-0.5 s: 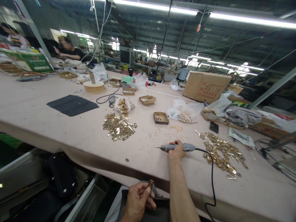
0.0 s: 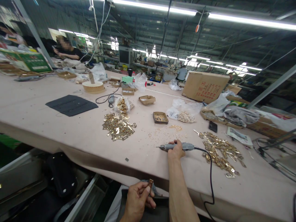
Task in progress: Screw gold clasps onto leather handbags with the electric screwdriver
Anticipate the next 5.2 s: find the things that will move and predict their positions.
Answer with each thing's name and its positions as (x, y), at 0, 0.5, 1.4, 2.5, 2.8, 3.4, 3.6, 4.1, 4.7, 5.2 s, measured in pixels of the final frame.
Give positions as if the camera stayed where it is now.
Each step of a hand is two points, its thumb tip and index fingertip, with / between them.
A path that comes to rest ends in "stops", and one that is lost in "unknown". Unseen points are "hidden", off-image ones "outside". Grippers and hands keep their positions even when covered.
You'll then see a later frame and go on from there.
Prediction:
grey electric screwdriver: (178, 147) (185, 157) (180, 175) (165, 172) (163, 172) (195, 174) (196, 174) (188, 155) (176, 146) (176, 146)
olive leather handbag: (154, 210) outside outside outside outside outside outside (150, 218) (147, 211) (146, 210)
left hand: (152, 185)/(153, 189) (152, 185)/(153, 189) (152, 185)/(152, 190) (152, 189)/(153, 197) (152, 190)/(153, 199) (153, 188)/(152, 182) (153, 187)/(153, 179) (155, 182)/(156, 182) (151, 181)/(152, 186) (150, 179)/(151, 184)
right hand: (179, 139)/(179, 143) (184, 147)/(185, 150) (174, 163)/(177, 166) (151, 169)/(153, 171) (149, 169)/(151, 171) (184, 163)/(184, 167) (185, 161)/(186, 164) (184, 147)/(188, 148) (176, 137)/(177, 141) (175, 137)/(176, 141)

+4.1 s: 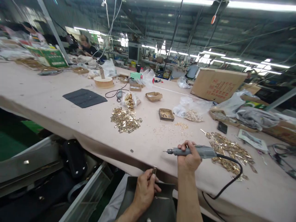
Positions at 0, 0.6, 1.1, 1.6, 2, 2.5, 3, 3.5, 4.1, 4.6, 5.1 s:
grey electric screwdriver: (192, 152) (181, 143) (180, 142) (179, 142) (179, 143) (180, 144) (184, 150) (180, 171) (177, 172) (175, 174) (169, 172)
olive leather handbag: (150, 205) (148, 198) (147, 197) (148, 197) (148, 197) (148, 199) (148, 207) (145, 217) stops
right hand: (189, 143)/(192, 145) (181, 134)/(182, 138) (180, 134)/(181, 138) (179, 135)/(180, 138) (179, 135)/(180, 138) (179, 136)/(180, 140) (185, 142)/(185, 145) (177, 161)/(177, 164) (174, 163)/(174, 166) (170, 166)/(170, 168) (158, 166)/(159, 168)

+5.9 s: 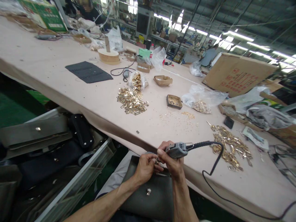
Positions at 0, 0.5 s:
grey electric screwdriver: (174, 152) (202, 146)
gold clasp: (156, 160) (156, 154)
right hand: (159, 151)/(161, 154) (202, 138)/(203, 140)

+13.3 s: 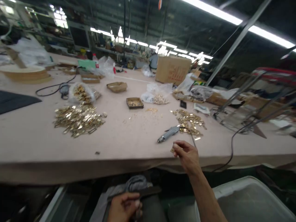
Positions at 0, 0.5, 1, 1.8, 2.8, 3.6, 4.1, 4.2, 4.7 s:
gold clasp: (173, 149) (140, 209) (134, 218) (132, 211) (136, 197) (134, 203) (137, 206) (134, 206) (134, 204)
right hand: (174, 146)/(174, 143) (142, 201)/(140, 199) (133, 209)/(134, 209) (132, 202)/(133, 208) (136, 189)/(138, 199) (138, 194)/(136, 200) (136, 198)/(139, 202) (136, 197)/(139, 201) (135, 196)/(137, 200)

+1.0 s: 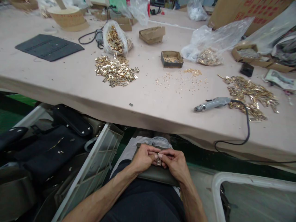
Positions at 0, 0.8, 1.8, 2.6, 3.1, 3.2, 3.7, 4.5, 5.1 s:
gold clasp: (159, 160) (157, 155) (162, 147) (159, 151) (162, 154) (160, 153) (160, 151) (159, 156) (158, 151)
left hand: (162, 157)/(164, 153) (159, 151)/(160, 149) (164, 146)/(168, 147) (162, 149)/(162, 154) (163, 153)/(164, 157) (163, 153)/(165, 154) (163, 154)/(164, 155) (159, 156)/(161, 158) (160, 151)/(160, 157)
right hand: (159, 155)/(159, 155) (158, 150)/(158, 153) (164, 142)/(164, 149) (164, 146)/(162, 150) (163, 148)/(165, 152) (164, 148)/(165, 151) (161, 147)/(162, 150) (162, 152)/(160, 154) (158, 146)/(157, 147)

